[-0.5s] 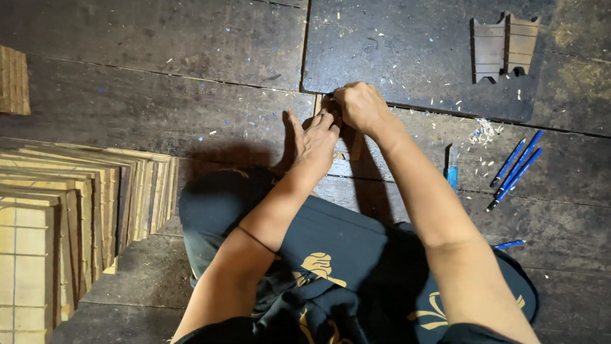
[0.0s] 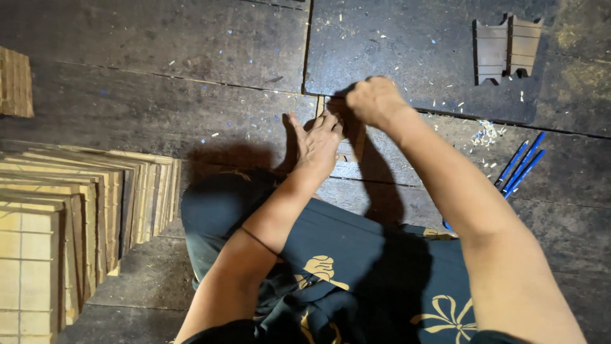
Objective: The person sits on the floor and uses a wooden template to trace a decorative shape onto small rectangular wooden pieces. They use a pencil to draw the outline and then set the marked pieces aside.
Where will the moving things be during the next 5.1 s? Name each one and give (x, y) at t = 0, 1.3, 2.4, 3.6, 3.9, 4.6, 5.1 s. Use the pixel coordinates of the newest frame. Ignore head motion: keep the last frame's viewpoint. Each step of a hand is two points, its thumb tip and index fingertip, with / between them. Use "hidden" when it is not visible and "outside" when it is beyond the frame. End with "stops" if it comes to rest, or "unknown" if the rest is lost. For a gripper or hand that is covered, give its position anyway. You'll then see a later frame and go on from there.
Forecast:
left hand: (335, 156)/(338, 129) (328, 149)/(339, 117) (329, 150)/(339, 116) (330, 150)/(343, 111) (323, 145)/(345, 107) (338, 143)/(342, 100) (336, 139)/(337, 102)
right hand: (362, 110)/(363, 111) (347, 139)/(348, 130) (350, 146)/(346, 143) (349, 143)/(348, 130) (343, 144)/(345, 128) (337, 140)/(338, 138) (334, 143)/(332, 141)

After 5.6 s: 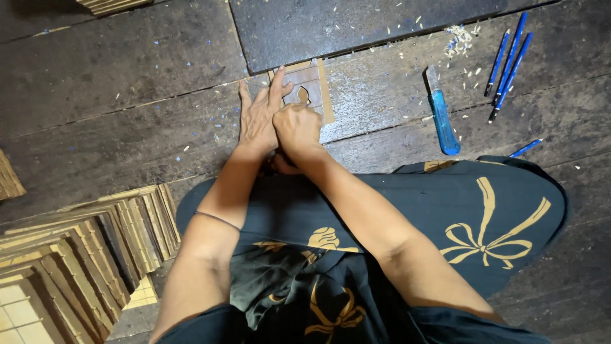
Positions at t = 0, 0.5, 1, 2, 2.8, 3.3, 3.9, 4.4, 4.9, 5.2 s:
dark wooden template with cutout: (304, 95) (303, 94) (296, 108) (291, 97) stops
short blue pencil: hidden hidden hidden (298, 100) (302, 132) (288, 146) hidden hidden hidden (319, 78)
left hand: (297, 107)/(281, 68) (296, 110)/(278, 67) (299, 123)/(273, 63) (305, 124)/(271, 65) (288, 120)/(293, 86) (289, 118)/(294, 85) (288, 118)/(293, 86) (291, 119)/(294, 87) (289, 118)/(292, 86) (280, 103)/(269, 78)
right hand: (303, 112)/(299, 104) (295, 114)/(291, 112) (299, 94)/(295, 88) (297, 92)/(299, 100) (309, 135)/(307, 127) (297, 143)/(300, 151) (304, 134)/(302, 125) (305, 134)/(302, 126) (326, 142)/(322, 138) (290, 115)/(315, 80)

